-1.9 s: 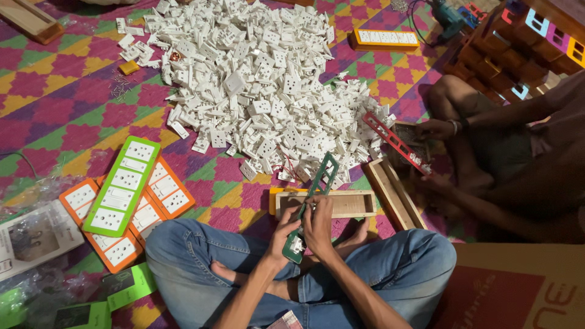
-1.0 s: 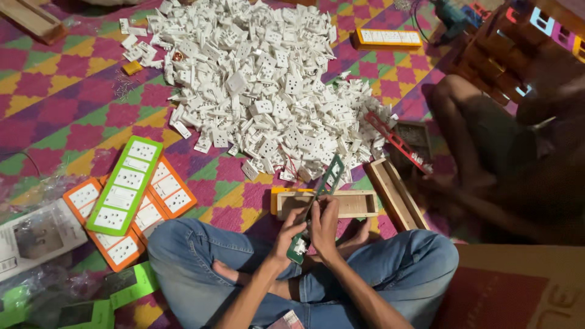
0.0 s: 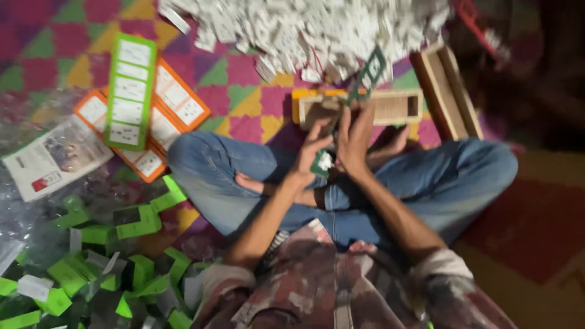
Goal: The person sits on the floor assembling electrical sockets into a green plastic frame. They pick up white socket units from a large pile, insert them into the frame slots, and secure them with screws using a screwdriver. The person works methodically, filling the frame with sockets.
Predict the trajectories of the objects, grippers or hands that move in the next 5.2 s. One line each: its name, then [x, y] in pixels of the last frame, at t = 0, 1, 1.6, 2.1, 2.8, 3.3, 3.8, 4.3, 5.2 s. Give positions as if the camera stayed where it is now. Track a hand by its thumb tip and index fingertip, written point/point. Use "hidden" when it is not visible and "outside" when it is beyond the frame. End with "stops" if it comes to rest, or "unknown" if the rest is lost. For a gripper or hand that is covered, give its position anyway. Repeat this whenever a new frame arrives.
dark green plastic frame: [346, 111] [340, 110] [355, 101] [363, 104] [350, 111] [350, 111] [336, 108] [337, 107] [341, 110]
left hand: [329, 138]/[333, 120] [310, 131]/[338, 120] [331, 146]/[319, 105] [326, 134]/[299, 101] [318, 140]/[303, 107] [323, 143]/[303, 111] [289, 107]/[275, 98] [277, 101]/[274, 99] [275, 106]/[276, 104]
right hand: [345, 112]/[352, 107] [394, 98]/[392, 102] [368, 102]/[363, 98] [375, 102]/[370, 101] [407, 103]/[426, 98] [383, 104]/[389, 98] [445, 45]/[468, 20] [442, 42]/[467, 28] [448, 33]/[450, 19]

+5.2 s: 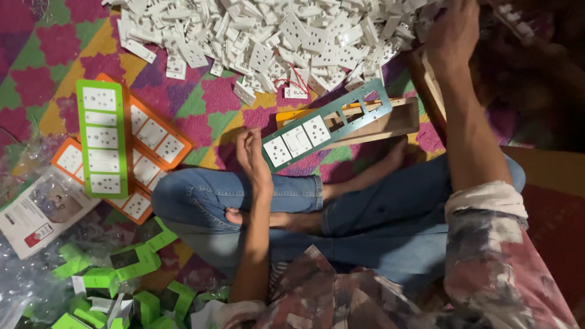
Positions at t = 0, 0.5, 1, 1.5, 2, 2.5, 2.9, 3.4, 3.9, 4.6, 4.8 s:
dark green plastic frame: [325, 126] [331, 122] stops
narrow white switch: hidden hidden hidden [377, 99] [370, 98] [370, 85] [346, 111] [338, 114] [342, 109] hidden hidden
left hand: [254, 132]/[256, 128] [253, 132]/[261, 129] [255, 130]/[260, 129] [267, 127]/[269, 126] [271, 127]/[272, 126] [275, 127]/[276, 129] [275, 127]/[274, 130] [274, 128]/[275, 132] [272, 128]/[274, 132] [276, 127]/[274, 128] [278, 127]/[274, 128]
right hand: [441, 19]/[442, 2] [398, 28]/[402, 31] unknown

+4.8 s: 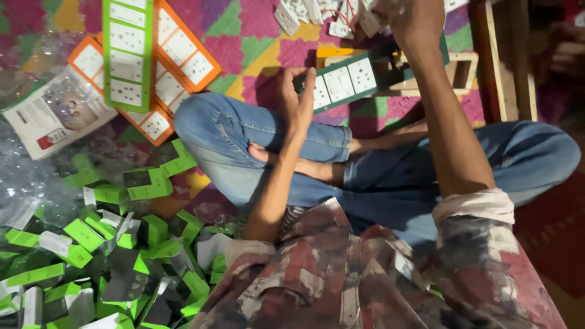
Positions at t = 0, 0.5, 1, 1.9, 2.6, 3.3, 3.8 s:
dark green plastic frame: [373, 72] [365, 67] [374, 67] [372, 74] [371, 78] [362, 102] [365, 89]
white socket unit: hidden [395, 43] [389, 62] [385, 73] [383, 76] [374, 100] [369, 92]
left hand: [312, 72]/[307, 73] [319, 73]/[308, 67] [290, 66]/[294, 63] [376, 105]/[381, 62] [372, 107]/[376, 70] [370, 122]/[370, 92] [360, 117]/[363, 85]
right hand: [391, 6]/[402, 2] [405, 51]/[407, 44] [397, 72]/[400, 69] [407, 73]/[421, 68] [439, 66]/[448, 65] [408, 88]/[436, 76] [380, 96]/[385, 86]

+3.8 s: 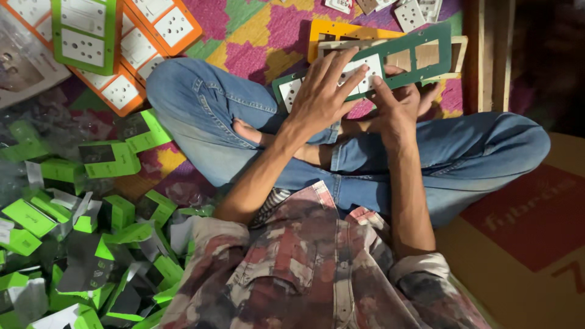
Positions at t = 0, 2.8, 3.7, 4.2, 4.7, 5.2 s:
dark green plastic frame: [364, 70] [375, 59] [361, 73] [360, 70] [362, 70] [352, 76]
white socket unit: [368, 73] [380, 61] [373, 73] [371, 72] [373, 73] [373, 76]
left hand: [355, 99]/[365, 65] [369, 93]/[377, 52] [354, 90]/[368, 65] [349, 88]/[367, 64] [350, 88]/[357, 79] [347, 93]/[360, 73]
right hand: [380, 79]/[383, 69] outside [383, 68]/[389, 64] [386, 63]/[383, 55] [388, 61]/[385, 62] [388, 57]/[381, 54]

